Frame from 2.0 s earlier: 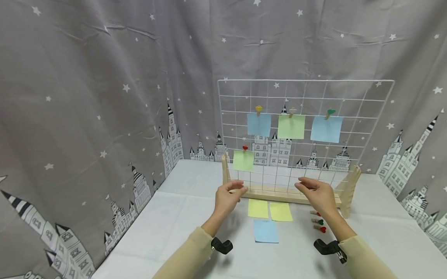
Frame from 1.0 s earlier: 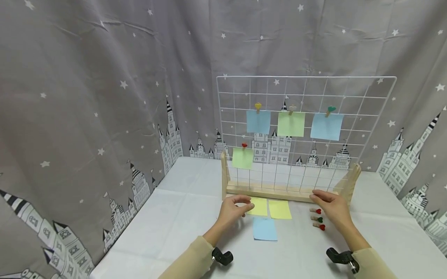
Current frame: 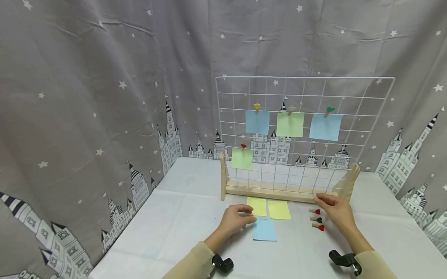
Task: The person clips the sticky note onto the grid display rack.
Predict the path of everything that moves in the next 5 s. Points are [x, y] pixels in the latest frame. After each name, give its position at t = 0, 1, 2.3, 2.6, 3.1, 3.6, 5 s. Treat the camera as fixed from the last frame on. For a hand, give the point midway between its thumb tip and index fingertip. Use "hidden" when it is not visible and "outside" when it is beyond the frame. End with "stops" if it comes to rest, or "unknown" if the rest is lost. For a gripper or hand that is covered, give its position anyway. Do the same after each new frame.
blue sticky note: [264, 229] [265, 229] [263, 227] [263, 225] [263, 221] [263, 220] [257, 210]
red heart clothespin: [315, 211] [315, 211] [315, 211] [315, 211] [314, 212] [314, 212] [321, 199]
left hand: [246, 214] [246, 222] [246, 215] [246, 212] [247, 208] [246, 207] [241, 197]
right hand: [306, 196] [308, 201] [309, 207] [308, 209] [308, 211] [308, 212] [311, 197]

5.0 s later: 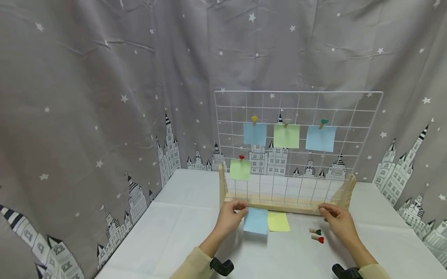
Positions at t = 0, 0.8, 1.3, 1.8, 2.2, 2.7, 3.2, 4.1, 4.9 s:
blue sticky note: [256, 221] [255, 212] [254, 208] [254, 205] [255, 204] [255, 201] [258, 198] [262, 191] [265, 185]
red heart clothespin: [319, 208] [307, 194] [303, 191] [301, 188] [298, 186] [295, 184] [290, 180] [284, 174] [279, 172]
left hand: [239, 207] [238, 199] [238, 194] [239, 191] [239, 191] [241, 186] [242, 185] [245, 179] [247, 175]
right hand: [310, 207] [300, 192] [296, 187] [293, 184] [290, 183] [287, 180] [283, 178] [276, 172] [272, 170]

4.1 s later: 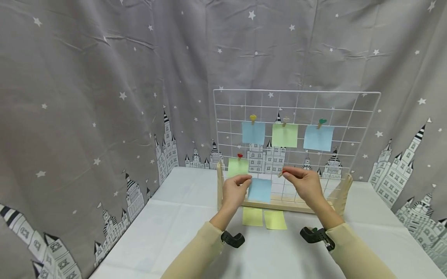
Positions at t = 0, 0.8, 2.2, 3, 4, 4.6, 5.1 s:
blue sticky note: [260, 190] [263, 184] [266, 175] [265, 172] stops
red heart clothespin: [281, 174] [276, 171] [273, 164] [269, 161] [266, 159] stops
left hand: [243, 178] [245, 174] [247, 165] stops
right hand: [274, 171] [270, 169] [265, 162] [262, 159] [257, 158] stops

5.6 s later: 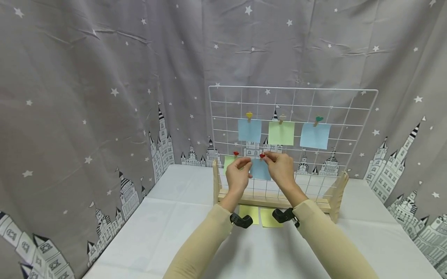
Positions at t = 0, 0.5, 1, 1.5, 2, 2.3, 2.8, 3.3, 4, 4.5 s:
left hand: [243, 160] [243, 162] [242, 165] [241, 171] [241, 175] [240, 178] [239, 183] [238, 186] [234, 192] [234, 196]
right hand: [255, 155] [256, 155] [257, 157] [260, 163] [264, 168] [267, 172] [270, 176] [276, 182] [283, 189] [292, 195]

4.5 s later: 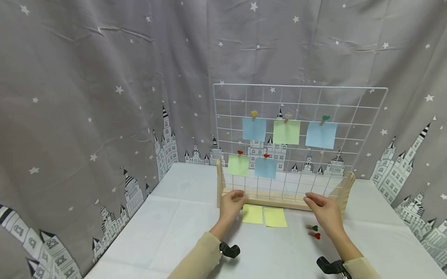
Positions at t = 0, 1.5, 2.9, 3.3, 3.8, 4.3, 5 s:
yellow sticky note: [252, 214] [252, 214] [253, 212] [253, 210] [254, 206] [259, 205] [266, 203]
left hand: [237, 195] [237, 204] [237, 204] [237, 200] [237, 197] [242, 195] [249, 193]
right hand: [296, 195] [306, 208] [310, 216] [308, 218] [307, 221] stops

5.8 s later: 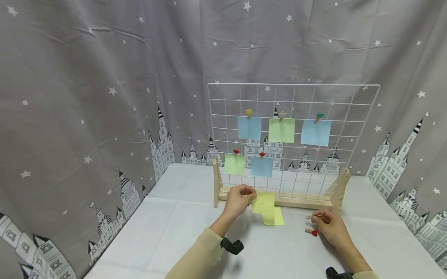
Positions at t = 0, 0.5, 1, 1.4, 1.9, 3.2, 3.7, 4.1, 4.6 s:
yellow sticky note: [263, 203] [265, 203] [268, 203] [270, 200] [274, 197] [283, 190] [285, 187] [287, 185] [289, 177]
dark green heart clothespin: [312, 217] [311, 212] [311, 206] [308, 199] [304, 193] [301, 181] [297, 176] [296, 172] [296, 168]
left hand: [247, 193] [249, 193] [252, 192] [254, 189] [258, 186] [267, 178] [270, 176] [273, 174] [273, 168]
right hand: [304, 216] [302, 209] [301, 201] [299, 196] [297, 189] [295, 178] [290, 173] [289, 169] [289, 165]

